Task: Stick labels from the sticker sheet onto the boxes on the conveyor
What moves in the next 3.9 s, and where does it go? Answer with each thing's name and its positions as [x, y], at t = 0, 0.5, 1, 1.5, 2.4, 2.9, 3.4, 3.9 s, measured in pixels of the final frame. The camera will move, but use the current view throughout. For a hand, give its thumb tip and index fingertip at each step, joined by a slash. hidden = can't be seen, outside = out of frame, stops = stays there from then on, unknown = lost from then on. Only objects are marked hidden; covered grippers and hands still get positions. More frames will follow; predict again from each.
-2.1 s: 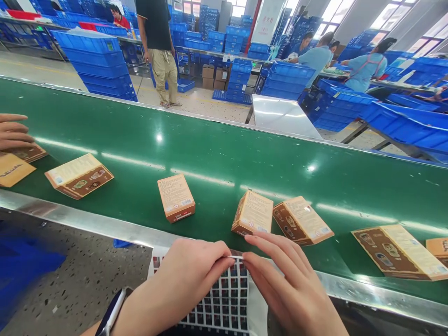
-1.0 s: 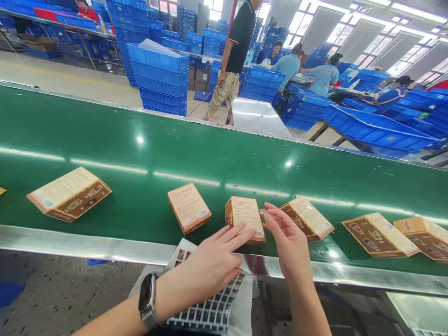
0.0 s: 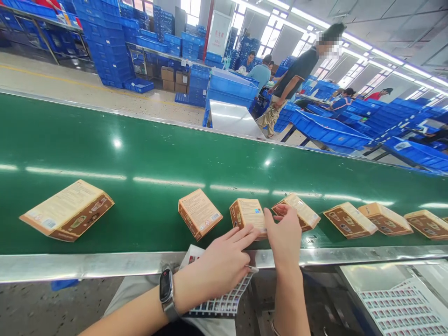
sticker sheet: [217, 291] [204, 313] [209, 305] [214, 293] [217, 299] [200, 305] [190, 301] [199, 291]
brown and cream box: [249, 217] [307, 223] stops
brown and cream box: [200, 214] [200, 214] [200, 214] [244, 215] [276, 222] stops
brown and cream box: [68, 211] [68, 211] [68, 211] [68, 211] [68, 211] [68, 211] [208, 211] [218, 211]
left hand: [250, 270]/[243, 269] [232, 270]/[229, 273] [218, 251]/[218, 266] [235, 252]/[232, 258] [226, 266]/[226, 266] [208, 264]/[205, 274] [200, 273]/[195, 279] [209, 269]/[207, 277]
right hand: [266, 205]/[274, 206] [235, 266]/[232, 256] [242, 246]/[236, 251] [250, 199]/[247, 201] [236, 259]/[229, 250] [224, 257]/[214, 265] [222, 199]/[220, 197] [229, 201]/[230, 204]

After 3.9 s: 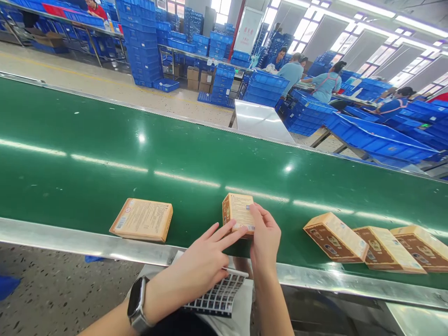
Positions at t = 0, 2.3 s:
brown and cream box: [239, 214] [311, 233]
left hand: [225, 271]/[222, 278] [216, 275]/[218, 279]
right hand: [251, 205]/[251, 208] [252, 250]/[249, 252]

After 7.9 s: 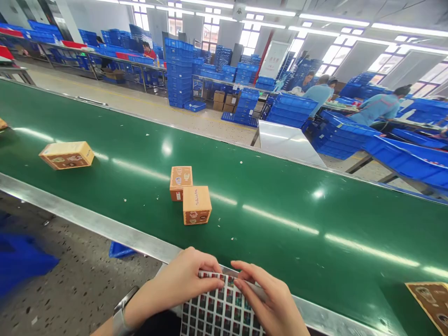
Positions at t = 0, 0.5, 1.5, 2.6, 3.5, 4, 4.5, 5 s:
sticker sheet: [223, 308] [219, 311] [225, 322] outside outside [229, 305] [221, 323] outside
brown and cream box: [197, 204] [197, 204] [237, 250] [247, 271] [248, 273] [256, 225] [320, 257] [320, 257]
brown and cream box: [181, 182] [181, 182] [181, 182] [181, 182] [181, 182] [285, 213] [223, 265] [229, 268]
left hand: [222, 286]/[221, 291] [225, 284]/[225, 295] [232, 333]/outside outside/[259, 328] outside/[263, 330] [246, 288]/[240, 294] unknown
right hand: [237, 280]/[229, 270] [241, 280]/[232, 283] [255, 236]/[254, 217] [270, 270]/[265, 283] [271, 262]/[286, 272] [282, 224]/[305, 214] [226, 300]/[218, 272] [248, 317]/[246, 306]

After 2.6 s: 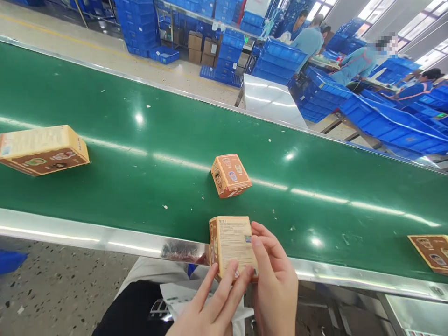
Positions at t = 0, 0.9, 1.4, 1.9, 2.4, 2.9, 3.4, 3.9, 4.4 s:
sticker sheet: [178, 306] [179, 306] [216, 274] [208, 294] [199, 322] [203, 315] [201, 328] [205, 324] [203, 329]
brown and cream box: [233, 245] [234, 245] [242, 200] [393, 253] stops
brown and cream box: [231, 175] [231, 175] [268, 180] [208, 241] [213, 247] [211, 248] [215, 255] [215, 258] [211, 257]
left hand: [230, 304]/[242, 283] [236, 308]/[246, 283] [232, 256]/[226, 262] unknown
right hand: [254, 238]/[248, 247] [255, 229]/[267, 234] [265, 190]/[286, 178] [213, 268]/[203, 248] [234, 288]/[233, 279] [236, 277]/[224, 281] [248, 236]/[243, 243] [236, 236]/[232, 244] [230, 236]/[232, 239]

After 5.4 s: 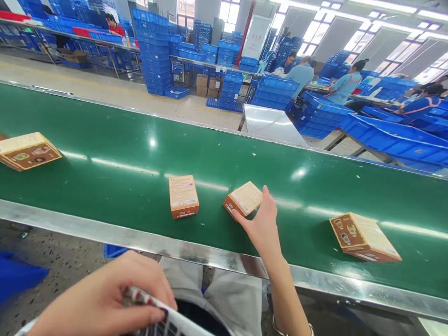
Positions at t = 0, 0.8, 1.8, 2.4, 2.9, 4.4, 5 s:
sticker sheet: [168, 319] outside outside [257, 322] [255, 321] [260, 326] [261, 332]
brown and cream box: [244, 201] [236, 263] [242, 271] [243, 269] [243, 264] [243, 267] [244, 268]
left hand: [164, 310]/[172, 321] [233, 328]/[250, 331] outside [216, 328]/[243, 322] [222, 329]/[249, 316] outside/[253, 322] outside/[253, 329]
right hand: [234, 209]/[262, 186] [267, 318]/[248, 288] [302, 290]/[289, 276] [309, 269]/[301, 265] [272, 259]/[267, 260] [261, 244]/[253, 237] [259, 244]/[258, 248]

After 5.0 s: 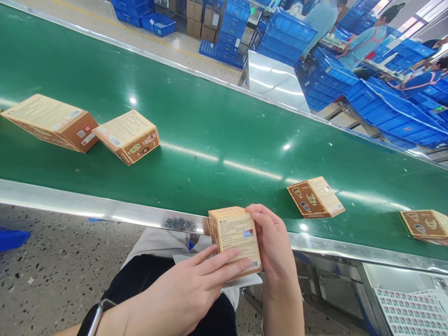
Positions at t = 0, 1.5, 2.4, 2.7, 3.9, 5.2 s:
sticker sheet: [242, 281] [199, 271] [205, 265] [203, 260] hidden [213, 267]
brown and cream box: [235, 240] [300, 206] stops
brown and cream box: [127, 136] [127, 136] [127, 136] [127, 136] [243, 200] [224, 180]
left hand: [212, 288]/[235, 279] [189, 275]/[193, 265] [200, 228]/[182, 249] [197, 221]/[179, 240] [231, 257]/[227, 256] [210, 232]/[200, 252]
right hand: [249, 213]/[247, 216] [249, 176]/[248, 167] [218, 230]/[211, 227] [225, 225]/[220, 230] [258, 191]/[252, 195] [223, 226]/[217, 223]

